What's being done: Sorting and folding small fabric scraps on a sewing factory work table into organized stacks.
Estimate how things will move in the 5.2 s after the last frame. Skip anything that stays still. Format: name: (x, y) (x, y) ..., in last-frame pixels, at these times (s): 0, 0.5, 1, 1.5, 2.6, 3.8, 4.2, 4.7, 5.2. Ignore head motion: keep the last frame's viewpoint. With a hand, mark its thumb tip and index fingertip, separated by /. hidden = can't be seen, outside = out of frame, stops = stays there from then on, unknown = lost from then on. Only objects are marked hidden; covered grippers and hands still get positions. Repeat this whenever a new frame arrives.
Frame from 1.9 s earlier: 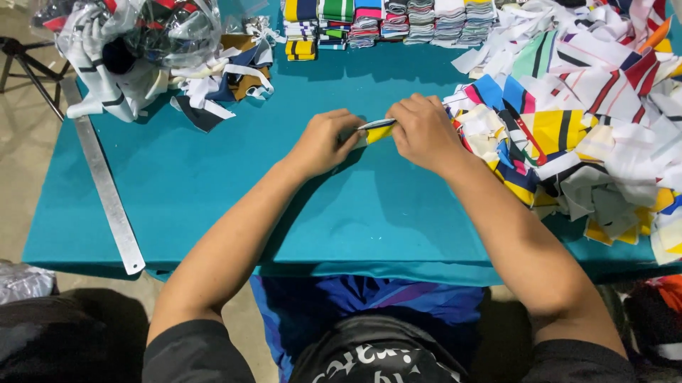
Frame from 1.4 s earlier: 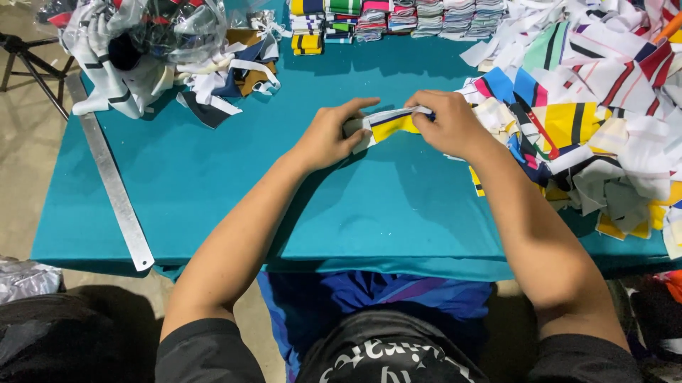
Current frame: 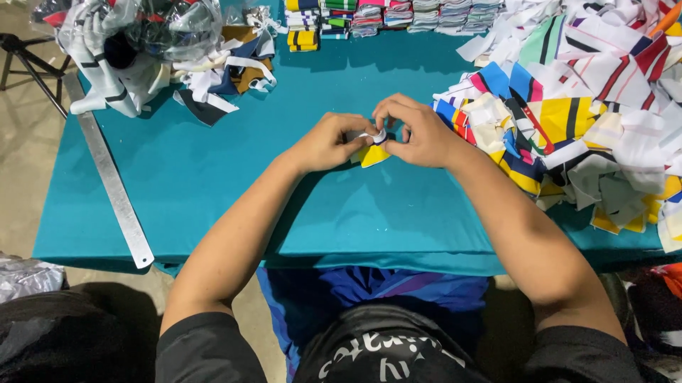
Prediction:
yellow fabric scrap with navy stripe and white edge: (373, 148) (377, 147) (379, 135) (381, 136) (385, 131) (383, 125) (380, 121) (390, 130) (376, 126)
left hand: (372, 135)/(379, 145) (374, 138)/(378, 142) (376, 137)/(377, 132) (375, 133)/(377, 132) (375, 135)/(376, 130) (374, 122)/(377, 118) (374, 117)/(373, 118) (381, 120)/(380, 99) (376, 132)/(377, 119)
right hand: (387, 144)/(380, 133) (387, 144)/(387, 142) (384, 134)/(393, 134) (388, 133)/(395, 135) (390, 139)/(382, 109) (374, 129)/(373, 129) (378, 121)/(375, 120) (389, 117)/(394, 123) (386, 130)/(391, 131)

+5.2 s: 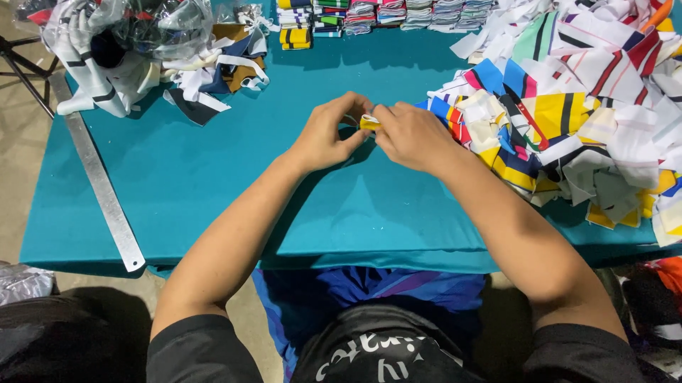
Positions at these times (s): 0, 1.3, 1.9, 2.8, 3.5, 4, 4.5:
left hand: (369, 128)/(370, 115) (363, 127)/(373, 95) (357, 121)/(362, 99) (366, 117)/(365, 116) (368, 126)/(369, 115) (360, 116)/(360, 110) (357, 114)/(363, 107)
right hand: (380, 127)/(385, 128) (369, 134)/(364, 109) (374, 128)/(378, 138) (366, 111)/(362, 110) (377, 103)/(378, 116) (368, 114)/(364, 110) (376, 115)/(368, 103)

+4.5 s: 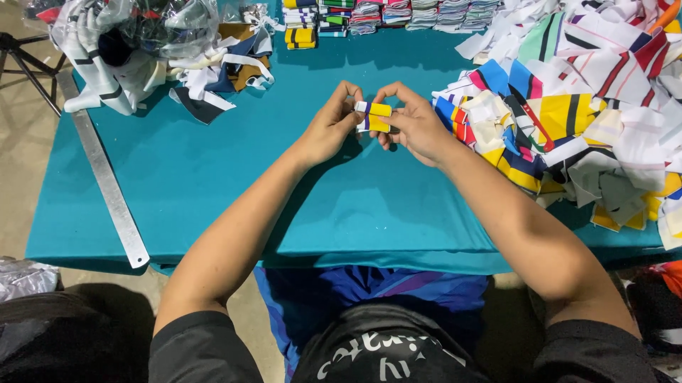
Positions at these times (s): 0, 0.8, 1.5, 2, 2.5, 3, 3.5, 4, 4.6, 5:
yellow fabric scrap with navy stripe and white edge: (373, 117) (373, 115) (373, 118) (375, 113) (369, 113) (368, 110) (378, 99) (373, 104) stops
left hand: (361, 113)/(367, 106) (358, 112)/(364, 101) (363, 112)/(372, 106) (363, 100)/(362, 113) (364, 100)/(356, 122) (359, 91)/(352, 122) (368, 100)/(370, 101) (367, 106)/(372, 105) (362, 105)/(366, 100) (361, 98)/(366, 93)
right hand: (380, 115)/(372, 102) (388, 111)/(372, 110) (378, 113)/(373, 98) (369, 116)/(365, 122) (367, 121)/(362, 121) (362, 125)/(358, 127) (377, 103)/(370, 105) (368, 114)/(373, 94) (384, 95)/(377, 99) (384, 96)/(378, 101)

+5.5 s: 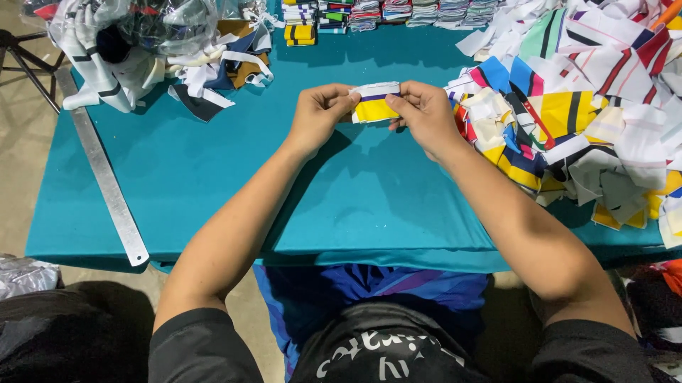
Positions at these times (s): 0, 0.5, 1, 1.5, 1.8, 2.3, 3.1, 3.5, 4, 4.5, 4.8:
yellow fabric scrap with navy stripe and white edge: (375, 103) (379, 105) (379, 109) (376, 115) (376, 115) (375, 114) (385, 115) (386, 117) stops
left hand: (361, 95)/(367, 91) (363, 106)/(371, 97) (363, 111)/(373, 110) (367, 120)/(381, 112) (366, 117)/(380, 112) (366, 118)/(370, 102) (370, 126)/(381, 118) (374, 128)/(383, 122) (376, 124)/(376, 130) (375, 119)/(380, 123) (373, 125)/(379, 125)

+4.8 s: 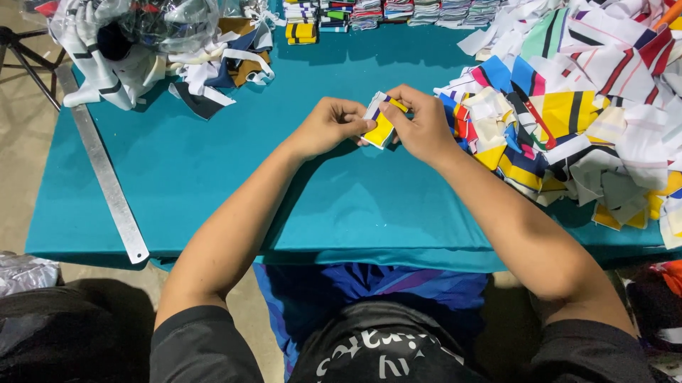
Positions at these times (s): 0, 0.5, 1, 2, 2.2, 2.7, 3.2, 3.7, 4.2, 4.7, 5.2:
left hand: (374, 124)/(380, 124) (373, 125)/(378, 125) (371, 120)/(376, 121) (371, 121)/(373, 123) (370, 119)/(373, 122) (371, 116)/(375, 121) (371, 118)/(374, 114) (373, 111)/(369, 109) (370, 117)/(372, 107) (364, 107)/(366, 100) (361, 110)/(365, 100)

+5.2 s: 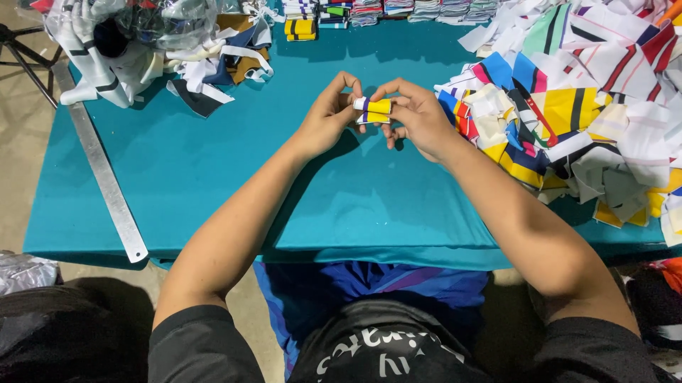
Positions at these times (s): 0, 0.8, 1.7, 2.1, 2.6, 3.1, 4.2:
yellow fabric scrap with navy stripe and white edge: (373, 111) (370, 106) (371, 98) (372, 90) (347, 78) (344, 60) (305, 27)
left hand: (361, 106)/(365, 96) (362, 106)/(372, 92) (358, 87)/(357, 112) (322, 62)/(320, 72) (286, 37)/(285, 29) (285, 35)/(285, 32) (296, 36)/(296, 30)
right hand: (385, 105)/(372, 98) (386, 98)/(373, 89) (380, 95)/(378, 115) (382, 89)/(386, 107) (358, 78)/(364, 97) (352, 59)/(355, 77) (304, 27)/(315, 14)

